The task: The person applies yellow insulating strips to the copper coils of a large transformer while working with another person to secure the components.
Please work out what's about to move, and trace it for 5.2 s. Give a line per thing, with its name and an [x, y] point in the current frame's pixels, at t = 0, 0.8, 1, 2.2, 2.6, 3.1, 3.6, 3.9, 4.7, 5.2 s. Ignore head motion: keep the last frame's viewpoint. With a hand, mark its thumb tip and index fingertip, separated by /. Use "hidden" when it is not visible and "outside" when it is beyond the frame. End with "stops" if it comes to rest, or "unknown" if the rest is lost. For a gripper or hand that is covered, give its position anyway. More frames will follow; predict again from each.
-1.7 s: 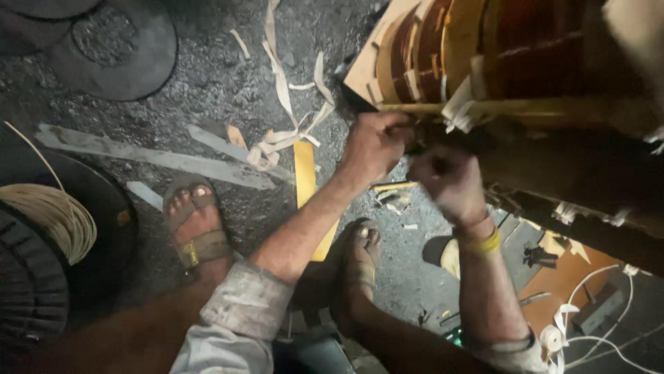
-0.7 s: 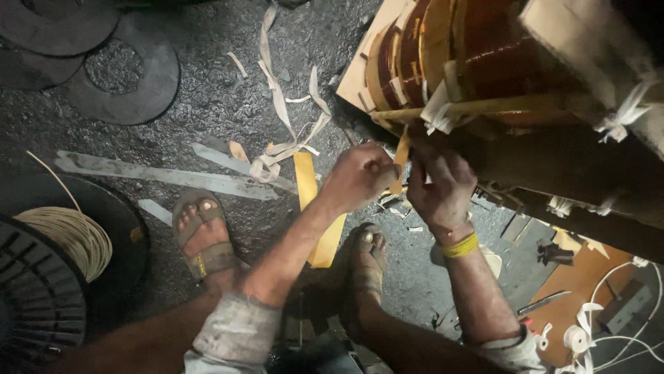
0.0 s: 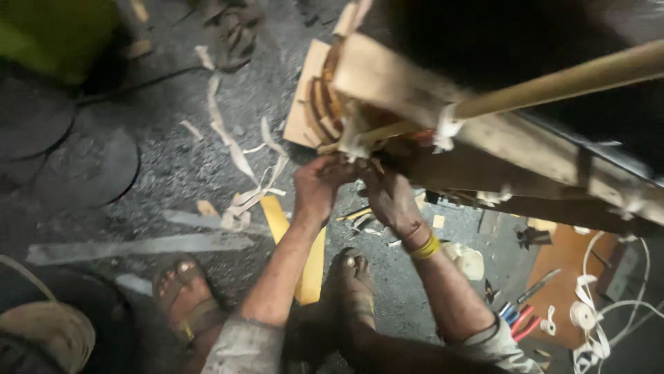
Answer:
right hand: [366, 163]/[359, 164] [333, 193]/[344, 174] [347, 195]/[364, 170] [358, 209]/[362, 199] [356, 201]/[360, 192] [355, 212]/[361, 201] [424, 259]/[452, 246] [424, 262]/[440, 254] [358, 201]/[358, 168] [351, 209]/[348, 178]

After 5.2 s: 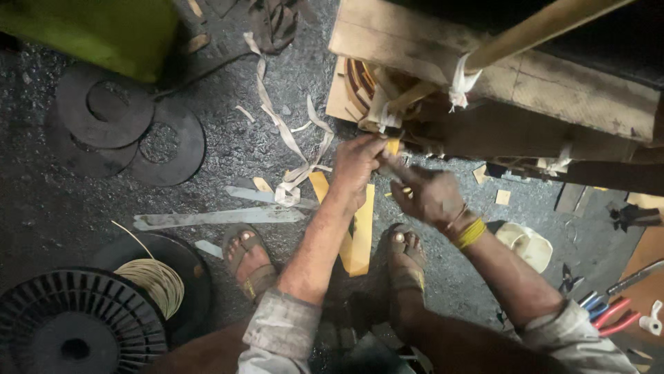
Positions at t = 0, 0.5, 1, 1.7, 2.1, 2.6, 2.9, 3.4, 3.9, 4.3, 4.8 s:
short yellow insulating strip: [392, 146] [391, 154] [390, 138] [386, 133] [392, 142] [389, 141] [387, 139] [386, 138] [388, 136] [392, 139] hidden
yellow insulating strip: [362, 231] [362, 231] [362, 231] [362, 231] [362, 231] [362, 231] [362, 231] [362, 231] [362, 231] [362, 231] [358, 254]
left hand: [385, 142]/[393, 142] [387, 144]/[393, 140] [390, 152]/[398, 142] [391, 151]/[385, 127] [391, 145]/[387, 131] [386, 143]/[387, 132] [380, 149]/[389, 137] [391, 147]/[393, 134] [388, 155]/[388, 137] [398, 149]/[393, 128] [385, 142]/[390, 141]
right hand: [393, 190]/[387, 157] [410, 161]/[394, 148] [406, 142]/[408, 137] [395, 178]/[393, 166] [400, 187]/[404, 186] [406, 167]/[396, 143] [402, 153]/[392, 139] [405, 149]/[407, 138] [397, 152]/[399, 133] [414, 177]/[420, 145] [363, 208]/[379, 187]

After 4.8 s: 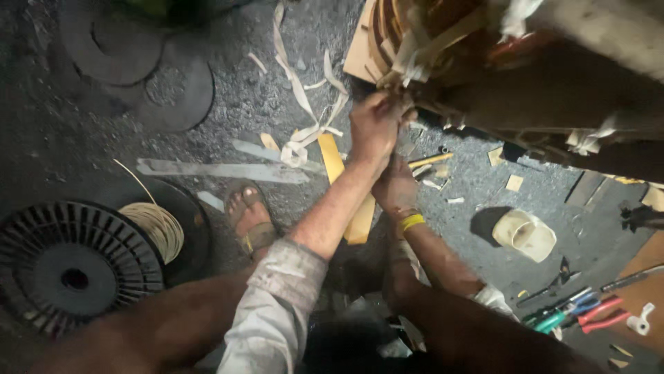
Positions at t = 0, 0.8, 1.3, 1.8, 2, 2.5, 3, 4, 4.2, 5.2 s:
yellow insulating strip: [362, 216] [531, 372] outside outside outside outside outside outside outside hidden
yellow insulating strip: [333, 164] [332, 198] [366, 201] [392, 204] [350, 202] [367, 163] stops
left hand: [405, 95]/[410, 95] [447, 273]/[451, 258] [442, 310]/[437, 295] [443, 313]/[439, 257] outside outside [469, 368]/outside outside/[497, 362] [472, 367]/[473, 325] [551, 298]/[568, 269]
right hand: [372, 171]/[391, 151] [579, 233]/[567, 214] outside outside outside outside outside outside outside [580, 299]/[582, 272]

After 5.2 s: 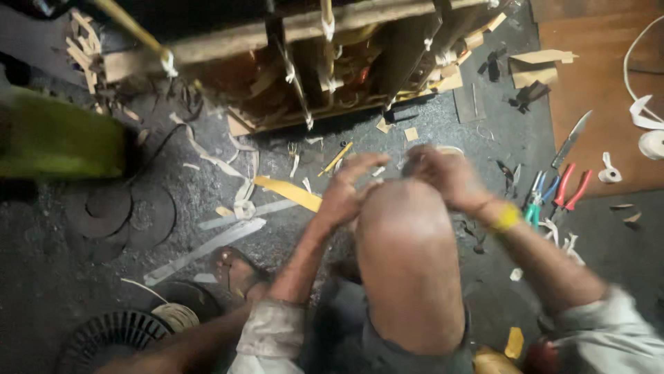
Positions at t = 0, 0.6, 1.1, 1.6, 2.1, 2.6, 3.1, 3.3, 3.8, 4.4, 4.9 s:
yellow insulating strip: hidden [385, 177] [358, 181] [334, 184] [313, 173] [284, 172] [278, 172] [278, 177] [259, 186] [241, 169] [235, 103]
left hand: [380, 178]/[381, 154] [366, 181]/[369, 181] [387, 198]/[389, 163] [339, 178]/[339, 168] [310, 153]/[312, 149] [267, 151]/[268, 139] [263, 150]/[271, 135] [267, 157]/[270, 139] [255, 165]/[264, 148] [222, 153]/[221, 137] [179, 133]/[182, 111]
right hand: [429, 171]/[421, 153] [402, 164]/[409, 143] [395, 188]/[397, 169] [452, 167]/[455, 148] [436, 175]/[441, 161] [437, 180]/[450, 166] [331, 157]/[322, 144] [290, 151]/[260, 146] [271, 160]/[240, 159] [240, 142]/[225, 110] [239, 96]/[240, 97]

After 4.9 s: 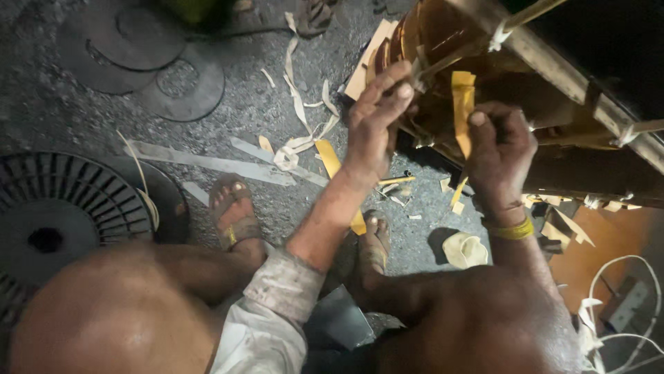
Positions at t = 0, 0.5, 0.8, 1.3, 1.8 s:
yellow insulating strip: [464, 114] [439, 117] [473, 101] [471, 94] [462, 94]
left hand: [411, 94]/[408, 68] [433, 109]/[426, 81] [410, 78]/[399, 48] [426, 73]/[418, 31] [431, 88]/[413, 35]
right hand: [477, 115]/[475, 116] [443, 126]/[452, 105] [477, 112]/[479, 110] [473, 104]/[484, 110] [469, 113]/[474, 116]

